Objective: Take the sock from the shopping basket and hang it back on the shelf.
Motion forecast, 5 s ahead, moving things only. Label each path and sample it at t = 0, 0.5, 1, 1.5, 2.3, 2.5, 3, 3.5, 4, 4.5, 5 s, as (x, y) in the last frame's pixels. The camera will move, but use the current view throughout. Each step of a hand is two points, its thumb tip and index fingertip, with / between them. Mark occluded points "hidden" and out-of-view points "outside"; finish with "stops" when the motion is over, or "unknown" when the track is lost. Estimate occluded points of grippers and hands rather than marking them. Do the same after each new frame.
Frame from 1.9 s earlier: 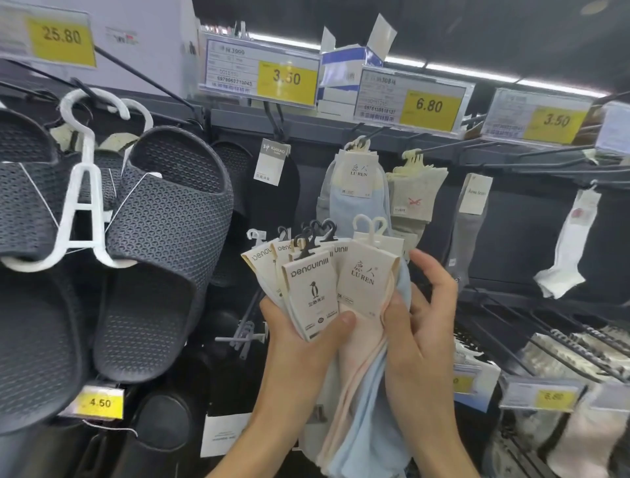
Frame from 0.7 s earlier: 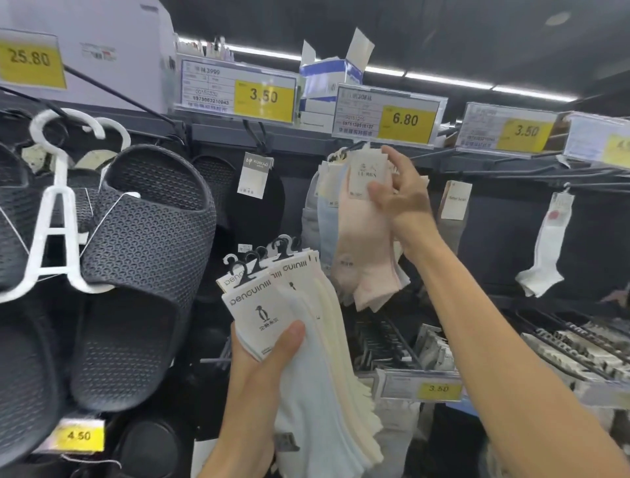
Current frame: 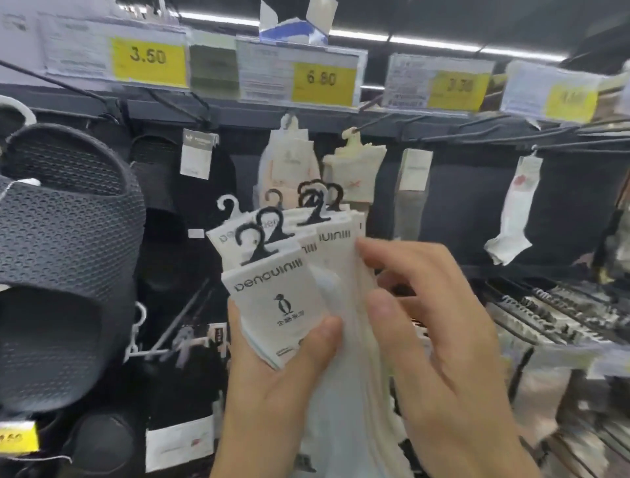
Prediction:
light blue penguin socks: (325, 384) outside outside outside outside outside outside outside outside hidden hidden
bundle of penguin socks: (335, 345) outside outside outside outside outside outside outside outside outside outside
left hand: (338, 338)/(292, 270) outside outside outside outside outside outside outside outside outside outside
right hand: (378, 286)/(355, 243) outside outside outside outside outside outside outside outside outside outside

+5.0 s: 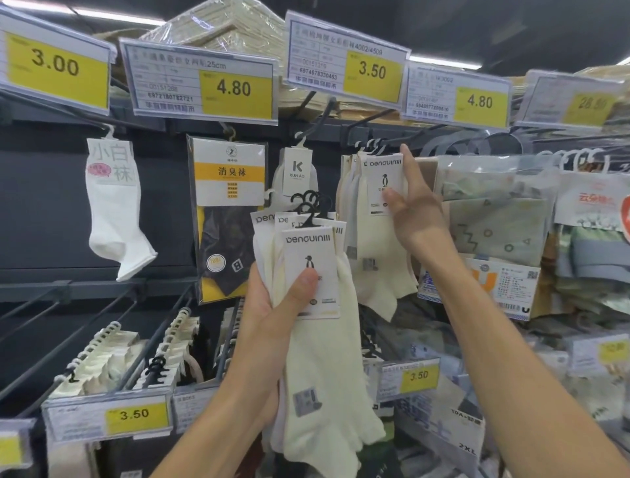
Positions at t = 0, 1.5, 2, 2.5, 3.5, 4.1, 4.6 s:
cream penguin socks: (384, 237) (380, 212) (380, 212) (380, 212) hidden hidden hidden
cream penguin socks: (320, 350) (333, 357) (330, 361) (334, 365) (386, 236) (384, 202) (384, 202)
cream and lilac penguin socks: hidden hidden hidden hidden (325, 337) (340, 327) (379, 294)
bundle of penguin socks: (310, 335) hidden (302, 324) (300, 323) (306, 323) (305, 312) (308, 315)
right hand: (388, 186)/(403, 143) (327, 283)/(345, 247) (343, 270)/(334, 235) (330, 289)/(337, 250) (389, 175)/(400, 146) (335, 275)/(344, 247) (403, 227)/(400, 209)

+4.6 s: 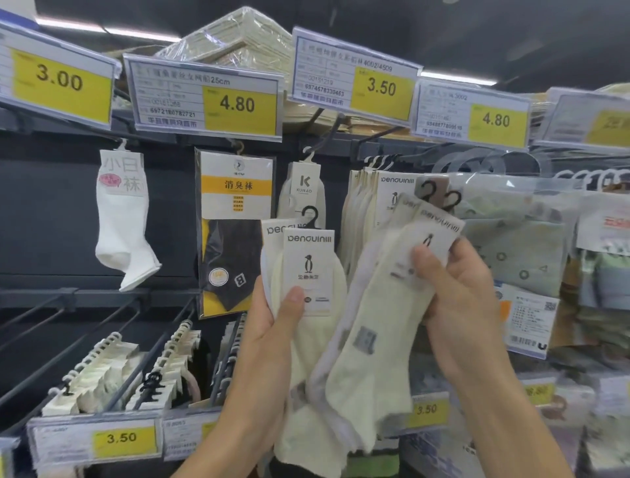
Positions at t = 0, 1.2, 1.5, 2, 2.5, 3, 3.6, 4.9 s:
cream and lilac penguin socks: (386, 320) (403, 220) (403, 220) hidden hidden hidden hidden hidden
bundle of penguin socks: (309, 340) (335, 350) (356, 340) (407, 287) (421, 260) (400, 260) hidden hidden
left hand: (301, 295)/(296, 255) (330, 296)/(343, 270) (344, 303)/(359, 296) (359, 339)/(363, 311) (359, 346)/(363, 321) (358, 358)/(346, 371) outside outside
right hand: (414, 249)/(411, 229) (347, 275)/(350, 236) (382, 257)/(386, 242) (439, 215)/(446, 189) (436, 191)/(448, 161) (417, 221)/(433, 179) outside outside

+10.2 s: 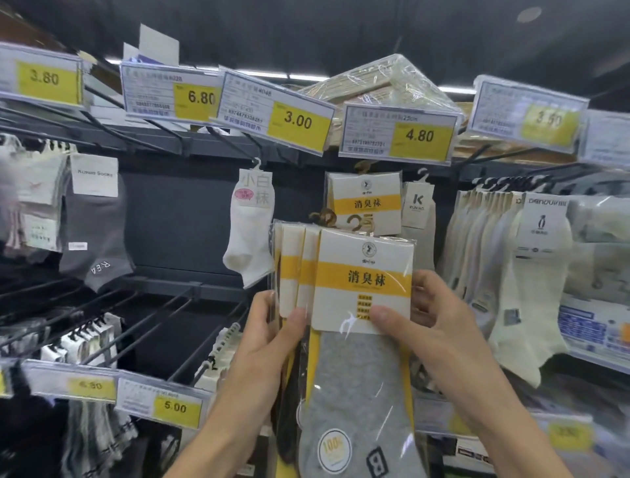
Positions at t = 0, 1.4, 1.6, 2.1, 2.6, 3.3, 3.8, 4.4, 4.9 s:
yellow pack of grey socks: (358, 355) (373, 232) (364, 215) (364, 215) (364, 215) hidden hidden hidden hidden
yellow pack of striped black socks: hidden (314, 369) (317, 374) (334, 371) (374, 333) (374, 241) (360, 213) (360, 213) hidden
stack of yellow sock packs: (310, 345) (315, 368) (318, 367) (292, 345) (285, 340) (309, 367) (321, 360) (373, 258) (353, 281)
left hand: (309, 310)/(310, 301) (284, 314)/(296, 300) (289, 313)/(298, 304) (276, 308)/(290, 305) (275, 308)/(287, 283) (282, 318)/(303, 299) (298, 315)/(312, 297) (307, 333)/(318, 318) (349, 420)/(353, 402)
right hand: (377, 318)/(382, 280) (374, 219)/(390, 191) (398, 210)/(425, 185) (355, 311)/(378, 270) (403, 268)/(401, 255) (385, 210)/(390, 191) (355, 273)/(371, 222) (401, 209)/(399, 181) (430, 338)/(426, 300)

